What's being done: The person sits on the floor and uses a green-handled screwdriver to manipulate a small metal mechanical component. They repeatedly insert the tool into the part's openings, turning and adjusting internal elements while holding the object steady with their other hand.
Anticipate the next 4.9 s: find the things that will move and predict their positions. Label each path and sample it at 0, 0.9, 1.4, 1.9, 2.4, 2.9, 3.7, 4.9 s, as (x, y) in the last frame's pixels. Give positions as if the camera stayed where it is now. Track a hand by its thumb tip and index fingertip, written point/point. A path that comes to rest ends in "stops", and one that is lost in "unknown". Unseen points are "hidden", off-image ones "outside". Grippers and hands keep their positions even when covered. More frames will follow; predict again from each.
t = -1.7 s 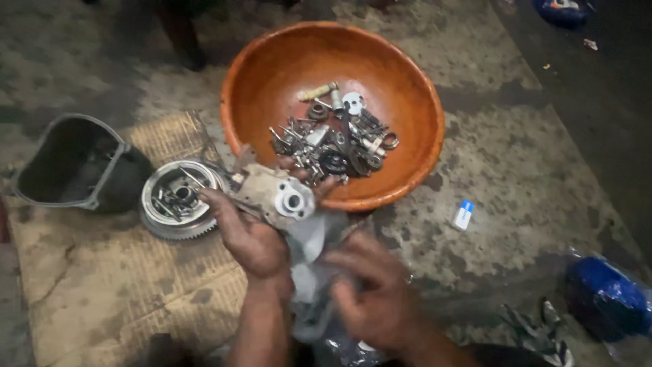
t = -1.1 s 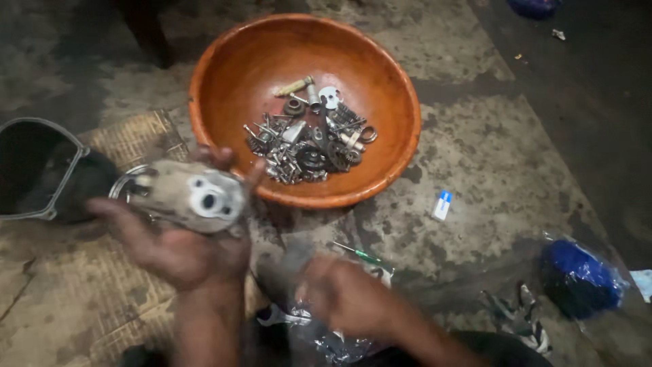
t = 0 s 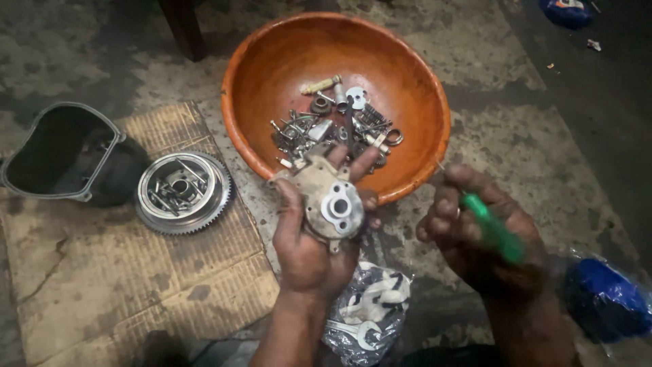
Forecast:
metal engine cover with flange and wire: (328, 203) (345, 210) stops
green-handled screwdriver: (484, 219) (418, 187) (411, 190) (412, 194) (405, 204) (411, 199) (406, 206) (404, 202)
left hand: (276, 181)/(334, 152) (301, 181)/(362, 175) (299, 181)/(362, 176) (296, 181)/(362, 179) (294, 180)/(360, 182) (297, 177)/(363, 181) (299, 180)/(362, 184) (294, 181)/(353, 179)
right hand: (480, 224)/(445, 180) (392, 208)/(437, 137) (385, 213)/(424, 145) (385, 215)/(419, 164) (381, 221)/(416, 177) (385, 217)/(422, 175) (382, 223)/(415, 181) (377, 217)/(413, 181)

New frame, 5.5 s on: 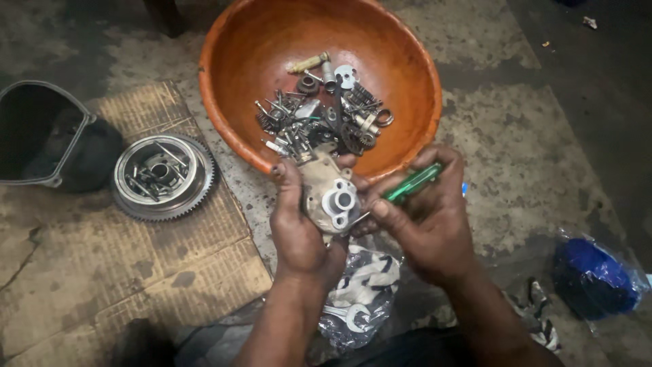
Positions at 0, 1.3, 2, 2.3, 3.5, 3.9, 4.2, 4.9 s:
metal engine cover with flange and wire: (328, 194) (306, 189) stops
left hand: (274, 166)/(338, 160) (282, 174)/(299, 147) (284, 173)/(302, 149) (279, 171)/(302, 146) (275, 173)/(300, 146) (276, 173)/(299, 148) (272, 173)/(303, 146) (277, 172)/(305, 146)
right hand: (378, 202)/(414, 162) (369, 196)/(415, 150) (366, 202)/(408, 162) (363, 205)/(403, 166) (365, 200)/(405, 167) (363, 202)/(403, 169) (374, 197)/(413, 161) (366, 200)/(409, 164)

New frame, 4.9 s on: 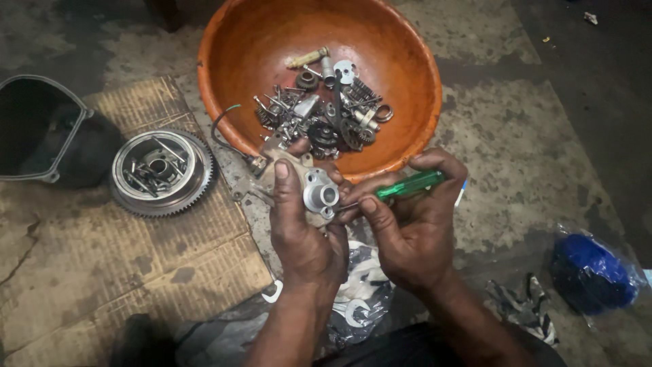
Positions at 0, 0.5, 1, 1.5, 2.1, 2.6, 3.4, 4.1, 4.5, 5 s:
metal engine cover with flange and wire: (304, 187) (297, 185) (305, 186) (302, 185) (308, 187) (317, 188) (322, 182) (325, 184) (321, 185) (315, 185)
green-handled screwdriver: (398, 189) (384, 201) (403, 188) (377, 207) (403, 188) (418, 183) (415, 174) (407, 176) (398, 180) (390, 186)
left hand: (275, 169)/(303, 143) (266, 167)/(300, 144) (267, 167)/(303, 141) (270, 170)/(298, 143) (274, 167)/(307, 139) (284, 167)/(317, 138) (303, 150)/(333, 140) (310, 150)/(338, 142) (309, 155)/(333, 147) (289, 165)/(318, 147)
right hand: (365, 197)/(407, 161) (358, 210)/(397, 172) (371, 195)/(414, 159) (349, 211)/(391, 178) (373, 191)/(419, 157) (383, 186)/(433, 157) (385, 186)/(425, 140) (378, 191)/(414, 146) (369, 198)/(402, 149) (370, 194)/(401, 158)

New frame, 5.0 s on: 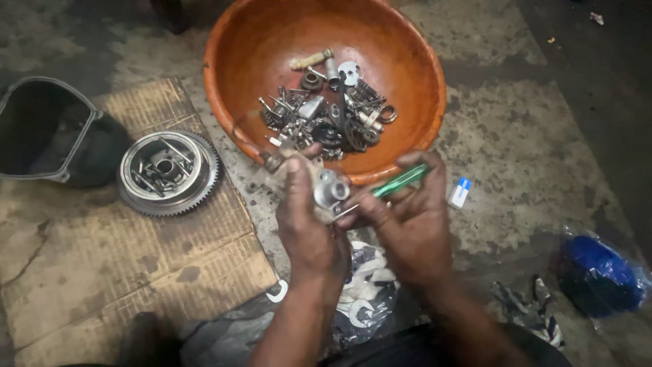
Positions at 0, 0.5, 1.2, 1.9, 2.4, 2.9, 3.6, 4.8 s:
green-handled screwdriver: (389, 187) (399, 201) (400, 216) (401, 212) (403, 215) (401, 209) (405, 212) (406, 187)
left hand: (289, 166)/(318, 149) (264, 165)/(305, 143) (271, 169)/(304, 143) (265, 171)/(303, 143) (265, 171)/(301, 142) (272, 170)/(305, 144) (269, 171)/(303, 142) (286, 155)/(336, 153)
right hand: (370, 195)/(400, 158) (366, 205)/(423, 167) (361, 214)/(415, 201) (364, 210)/(417, 199) (369, 213)/(421, 201) (367, 206)/(419, 196) (369, 209)/(420, 196) (374, 192)/(419, 170)

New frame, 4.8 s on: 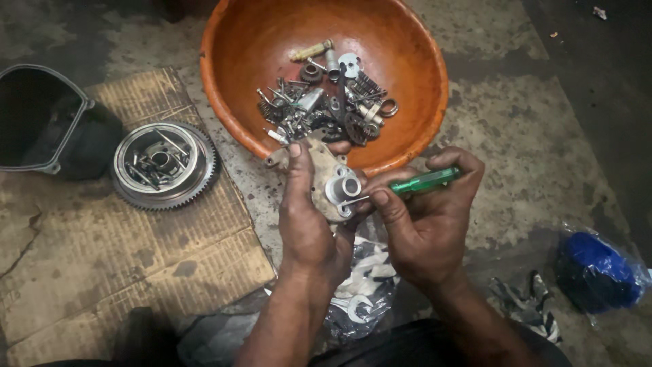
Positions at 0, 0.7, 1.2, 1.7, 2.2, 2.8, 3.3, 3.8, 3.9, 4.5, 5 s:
metal engine cover with flange and wire: (328, 180) (327, 181) (327, 181) (326, 183) (263, 144) (277, 169) (266, 165) (326, 183) (328, 184) (271, 167) (337, 193)
green-handled screwdriver: (412, 185) (407, 192) (408, 192) (406, 192) (406, 203) (305, 305) (302, 283) (387, 224) (395, 218) (343, 286) (471, 143)
grey cloth rag: (220, 336) (220, 336) (220, 336) (220, 336) (220, 336) (276, 331) (319, 327) (373, 200) (376, 202) (328, 323) hidden
left hand: (289, 150)/(340, 149) (287, 152)/(339, 149) (287, 148)/(340, 146) (285, 152)/(337, 150) (271, 131)/(279, 118) (212, 142)/(283, 122) (202, 142)/(261, 112) (282, 169)/(324, 140) (282, 169)/(324, 140) (206, 150)/(272, 120) (324, 175)/(337, 145)
right hand: (378, 189)/(425, 168) (374, 196)/(413, 174) (378, 194)/(424, 176) (374, 197)/(422, 179) (389, 226)/(380, 210) (305, 330)/(308, 316) (313, 302)/(294, 277) (359, 206)/(361, 188) (367, 198)/(366, 181) (337, 314)/(326, 280) (456, 160)/(445, 153)

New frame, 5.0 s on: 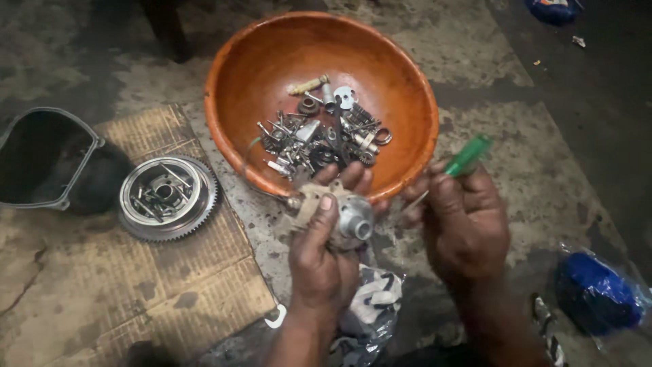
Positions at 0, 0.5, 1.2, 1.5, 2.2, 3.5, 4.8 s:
metal engine cover with flange and wire: (334, 215) (345, 228) (344, 229) (344, 229) (343, 227) (347, 224) (340, 225)
green-handled screwdriver: (456, 166) (428, 202) (422, 203) (422, 200) (426, 205) (423, 199) (421, 206)
left hand: (321, 199)/(333, 170) (330, 217)/(341, 186) (329, 220)/(340, 191) (330, 219)/(345, 192) (323, 214)/(341, 188) (327, 210)/(345, 184) (317, 209)/(338, 185)
right hand: (443, 182)/(433, 175) (395, 204)/(462, 163) (387, 206)/(449, 170) (388, 208)/(452, 164) (394, 203)/(448, 180) (392, 197)/(443, 171) (391, 204)/(440, 187)

